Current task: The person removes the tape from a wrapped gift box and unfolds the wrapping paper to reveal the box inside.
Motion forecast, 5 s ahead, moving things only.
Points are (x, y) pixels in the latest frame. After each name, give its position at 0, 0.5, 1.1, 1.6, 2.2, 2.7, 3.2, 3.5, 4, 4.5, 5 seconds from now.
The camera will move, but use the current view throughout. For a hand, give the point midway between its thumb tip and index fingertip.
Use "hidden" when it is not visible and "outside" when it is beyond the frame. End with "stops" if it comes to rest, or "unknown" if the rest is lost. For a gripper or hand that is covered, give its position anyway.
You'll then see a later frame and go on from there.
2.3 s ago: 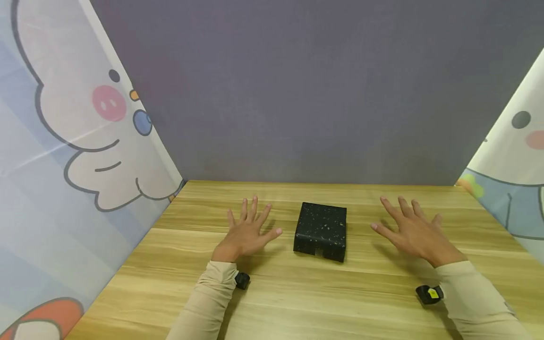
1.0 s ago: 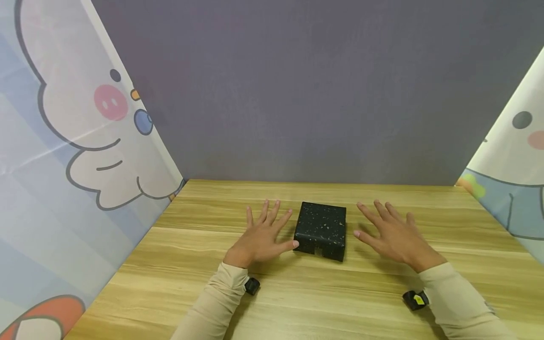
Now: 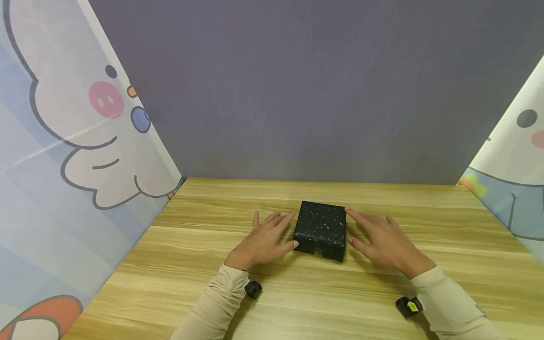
gift box wrapped in black speckled paper: (320, 230) (320, 230) (320, 230) (321, 229) (321, 229) (325, 225) (326, 219) (326, 216) (326, 213) (327, 211) (326, 215)
left hand: (296, 229) (297, 233) (299, 238) (297, 237) (300, 236) (301, 231) (301, 223) (298, 220) (300, 216) stops
right hand: (350, 227) (348, 231) (343, 237) (343, 234) (345, 229) (351, 224) stops

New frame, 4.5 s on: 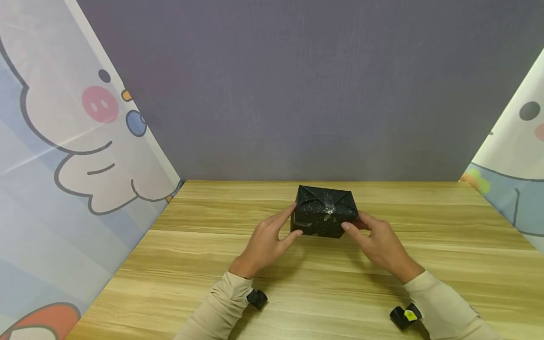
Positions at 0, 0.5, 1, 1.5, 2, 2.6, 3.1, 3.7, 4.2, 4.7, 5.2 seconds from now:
gift box wrapped in black speckled paper: (325, 212) (324, 216) (322, 220) (324, 218) (329, 221) (331, 228) (331, 229) (330, 229) (329, 231) (324, 235) (325, 235)
left hand: (299, 220) (298, 218) (298, 216) (299, 216) (305, 223) (315, 241) (316, 241) (315, 239) (321, 242) (324, 243) (326, 242)

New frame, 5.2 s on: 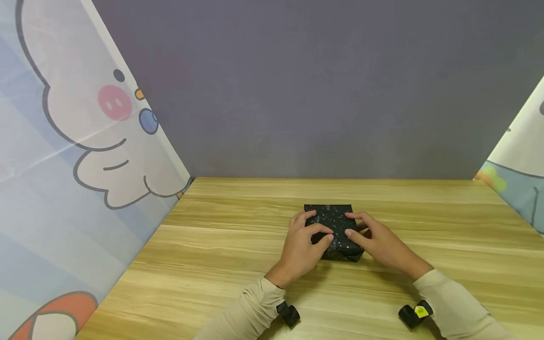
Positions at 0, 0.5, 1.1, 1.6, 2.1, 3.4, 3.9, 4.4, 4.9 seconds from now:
right hand: (348, 226) (348, 229) (349, 225) (350, 225) (350, 223) (352, 222) (353, 220) (355, 219) (362, 218)

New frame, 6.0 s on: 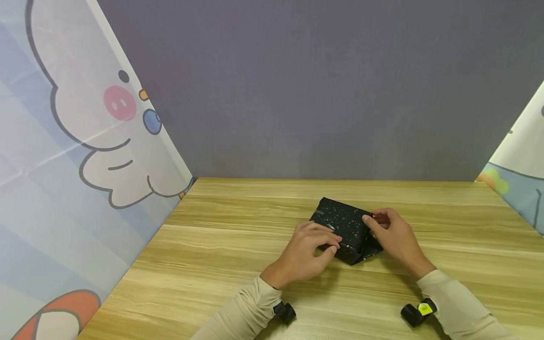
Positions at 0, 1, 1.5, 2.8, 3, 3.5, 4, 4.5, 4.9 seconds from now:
left hand: (341, 253) (344, 264) (344, 263) (330, 237) stops
right hand: (374, 217) (369, 218) (367, 218) (360, 223) stops

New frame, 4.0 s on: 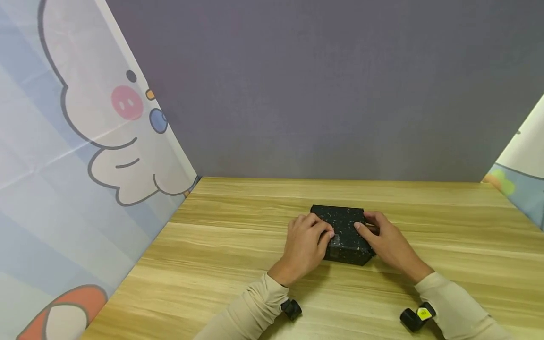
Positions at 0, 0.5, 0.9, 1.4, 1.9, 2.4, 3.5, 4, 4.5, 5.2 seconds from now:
left hand: (336, 237) (335, 238) (334, 238) (334, 239) (331, 238) (331, 238) (333, 252) (338, 263) (347, 273) (343, 258)

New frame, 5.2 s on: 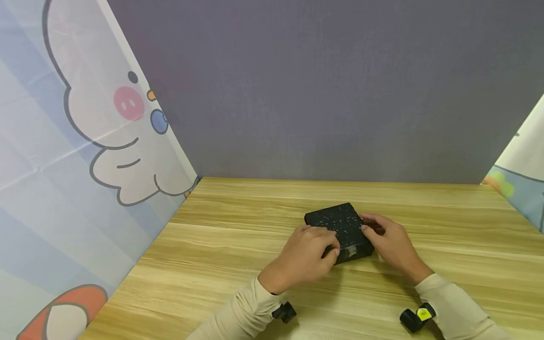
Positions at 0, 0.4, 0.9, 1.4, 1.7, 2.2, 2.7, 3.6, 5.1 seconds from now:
left hand: (341, 256) (331, 239) (332, 244) (325, 244) (326, 243) (330, 246) (332, 247) (332, 246) (332, 241)
right hand: (365, 222) (366, 222) (368, 221) (374, 218) (370, 218) (358, 230) (344, 241) (343, 244) (350, 246)

